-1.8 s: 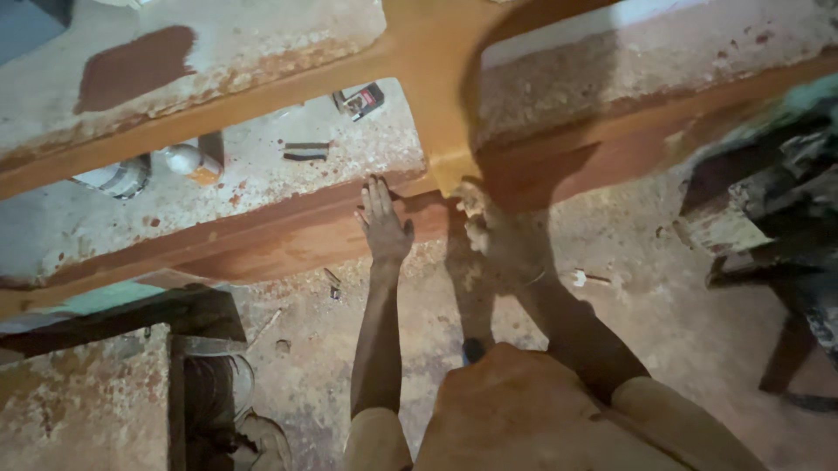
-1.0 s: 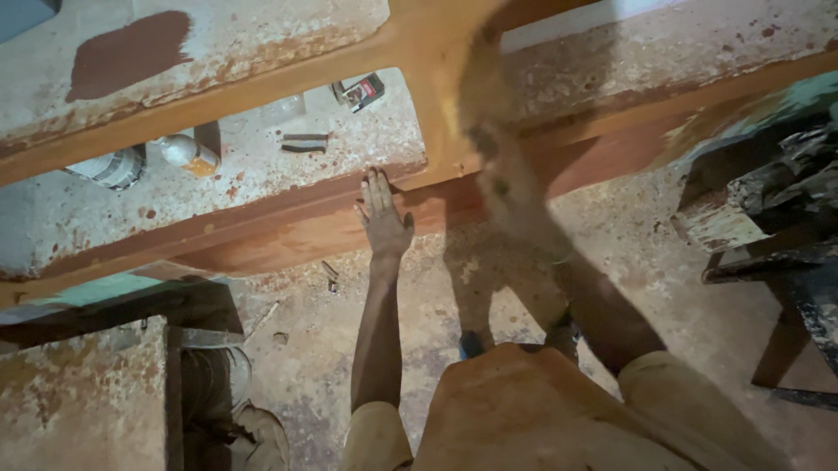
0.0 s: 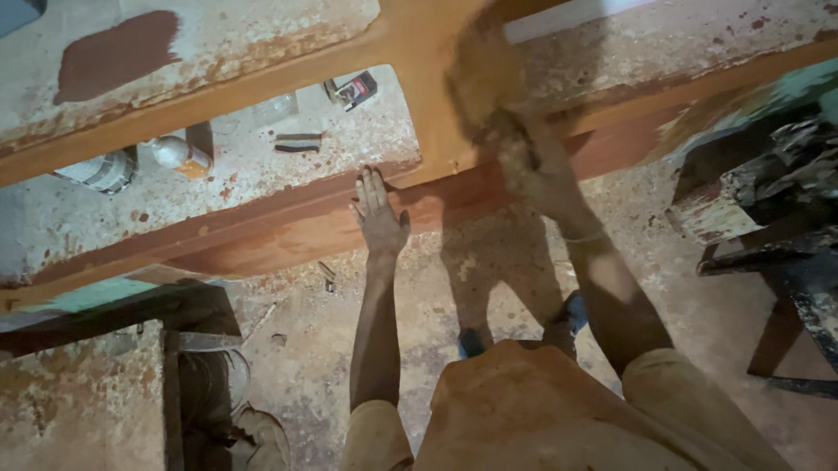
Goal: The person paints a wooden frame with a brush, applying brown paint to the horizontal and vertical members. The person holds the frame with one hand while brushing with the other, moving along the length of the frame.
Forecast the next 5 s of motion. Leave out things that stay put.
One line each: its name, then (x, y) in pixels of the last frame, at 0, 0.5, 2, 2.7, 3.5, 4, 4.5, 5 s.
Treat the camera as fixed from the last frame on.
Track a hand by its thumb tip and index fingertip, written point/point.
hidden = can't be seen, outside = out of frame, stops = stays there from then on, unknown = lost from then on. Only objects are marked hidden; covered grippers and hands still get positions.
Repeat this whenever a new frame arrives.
paintbrush coated in brown paint: (495, 94) (506, 157) (429, 224) (451, 205) (442, 202) (421, 205) (387, 210) (438, 195)
left hand: (407, 213)/(371, 171) (406, 214)/(370, 172) (399, 198)/(378, 176) (403, 194)/(378, 168) (363, 207)/(341, 183) (357, 203)/(336, 184) stops
right hand: (506, 153)/(505, 110) (514, 202)/(517, 173) (429, 244)/(424, 235) (449, 235)/(447, 223) (432, 240)/(434, 227) (421, 237)/(419, 223) (392, 243)/(392, 234) (438, 243)/(440, 228)

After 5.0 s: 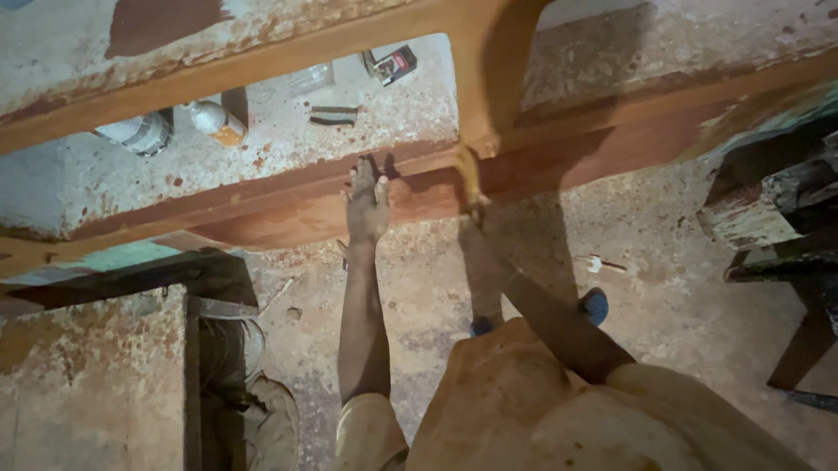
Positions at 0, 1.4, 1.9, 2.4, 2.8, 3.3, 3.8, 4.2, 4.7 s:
paintbrush coated in brown paint: (470, 181) (400, 218) (521, 191) (415, 190) (577, 185) (472, 192) (618, 150) (566, 168) (679, 138)
left hand: (384, 179)/(365, 159) (381, 180)/(368, 161) (387, 182)/(368, 161) (381, 180)/(369, 160) (388, 183)/(372, 160) (382, 177)/(369, 157) (517, 192)/(496, 162) (519, 188)/(496, 161) (591, 161)/(567, 126)
right hand: (465, 229)/(469, 214) (411, 243)/(411, 222) (503, 218)/(508, 205) (433, 219)/(433, 209) (570, 204)/(557, 199) (471, 234)/(469, 219) (584, 191)/(584, 176) (589, 189)/(586, 173) (650, 175)/(648, 157)

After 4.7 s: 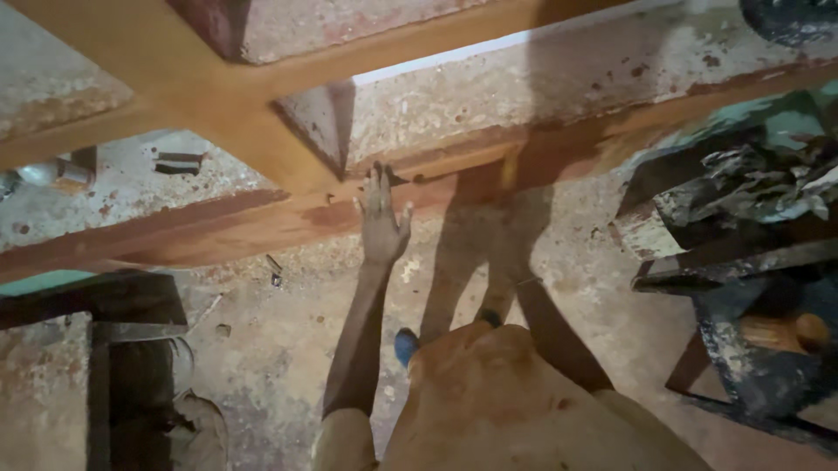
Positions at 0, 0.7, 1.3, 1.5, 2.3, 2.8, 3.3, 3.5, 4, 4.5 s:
paintbrush coated in brown paint: (509, 177) (608, 171) (516, 180) (605, 178) (498, 179) (560, 174) (608, 160) (714, 161) (531, 193) (751, 155)
left hand: (410, 206)/(382, 172) (416, 199)/(380, 171) (408, 200)/(379, 170) (414, 205)/(381, 173) (421, 204)/(389, 167) (428, 204)/(392, 168) (482, 197)/(451, 162) (501, 195)/(474, 159) (499, 185)/(468, 160) (504, 182)/(475, 154)
right hand: (485, 213)/(486, 194) (560, 191)/(566, 170) (504, 214)/(506, 191) (550, 196)/(558, 172) (506, 215)/(513, 189) (548, 202)/(561, 181) (621, 194)/(633, 169) (678, 185)/(694, 162) (566, 219)/(569, 195) (691, 176)/(705, 153)

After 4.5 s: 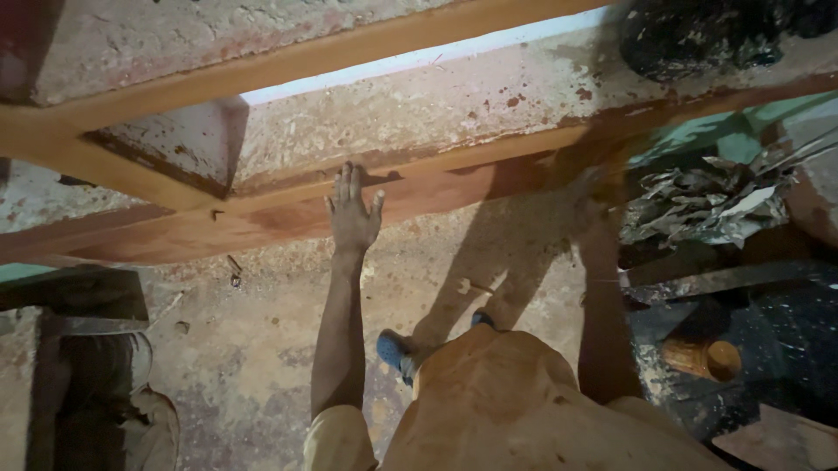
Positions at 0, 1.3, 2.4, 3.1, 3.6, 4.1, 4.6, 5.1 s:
paintbrush coated in brown paint: (610, 177) (517, 174) (418, 210) (477, 179) (386, 201) (391, 199) (365, 196) (379, 204)
left hand: (382, 194)/(353, 167) (382, 193)/(354, 168) (384, 195)/(354, 166) (380, 206)/(350, 168) (288, 198)/(260, 171) (272, 204)/(257, 180) (260, 198)/(246, 171) (256, 196)/(247, 170)
right hand: (560, 194)/(574, 173) (498, 212)/(507, 191) (435, 235)/(439, 214) (444, 219)/(456, 199) (405, 228)/(414, 206) (370, 233)/(382, 213) (374, 234)/(375, 215) (365, 236)/(371, 220)

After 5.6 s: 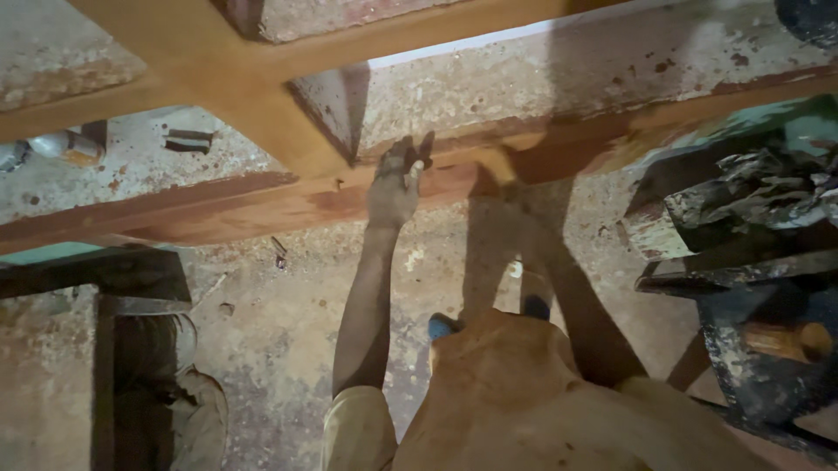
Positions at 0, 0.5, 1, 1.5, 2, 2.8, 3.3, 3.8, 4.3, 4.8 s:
paintbrush coated in brown paint: (504, 171) (508, 173) (498, 172) (401, 212) (567, 180) (543, 160) (636, 146) (638, 150) (714, 132) (646, 142)
left hand: (419, 165)/(406, 138) (414, 166)/(401, 135) (380, 190)/(368, 164) (387, 167)/(381, 139) (388, 170)/(380, 142) (466, 175)/(442, 142) (490, 177)/(458, 141) (492, 174)/(457, 144) (551, 169)/(525, 131) (548, 163)/(524, 128)
right hand: (511, 203)/(511, 187) (523, 200)/(527, 187) (496, 208)/(495, 195) (400, 233)/(401, 225) (539, 192)/(532, 193) (550, 194)/(545, 191) (622, 183)/(621, 176) (648, 193)/(646, 183) (699, 177)/(703, 165) (647, 193)/(646, 176)

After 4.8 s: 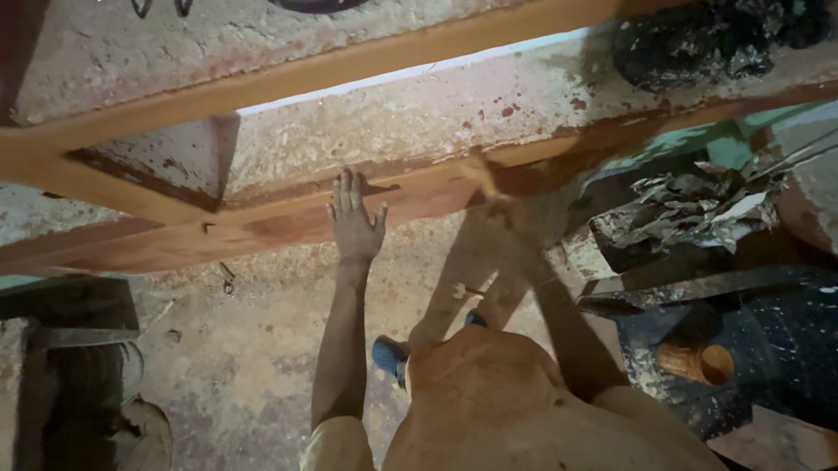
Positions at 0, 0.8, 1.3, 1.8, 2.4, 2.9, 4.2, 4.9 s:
paintbrush coated in brown paint: (487, 182) (450, 194) (562, 182) (416, 200) (532, 183) (509, 175) (704, 144) (490, 202)
left hand: (385, 205)/(354, 173) (379, 197)/(346, 164) (377, 203)/(339, 170) (372, 209)/(340, 172) (374, 207)/(342, 171) (433, 191)/(403, 158) (472, 182)/(441, 148) (464, 180)/(439, 147)
right hand: (491, 230)/(491, 213) (450, 238)/(455, 222) (540, 212)/(556, 200) (397, 244)/(403, 226) (482, 219)/(487, 210) (514, 212)/(512, 199) (686, 187)/(713, 163) (526, 236)/(533, 210)

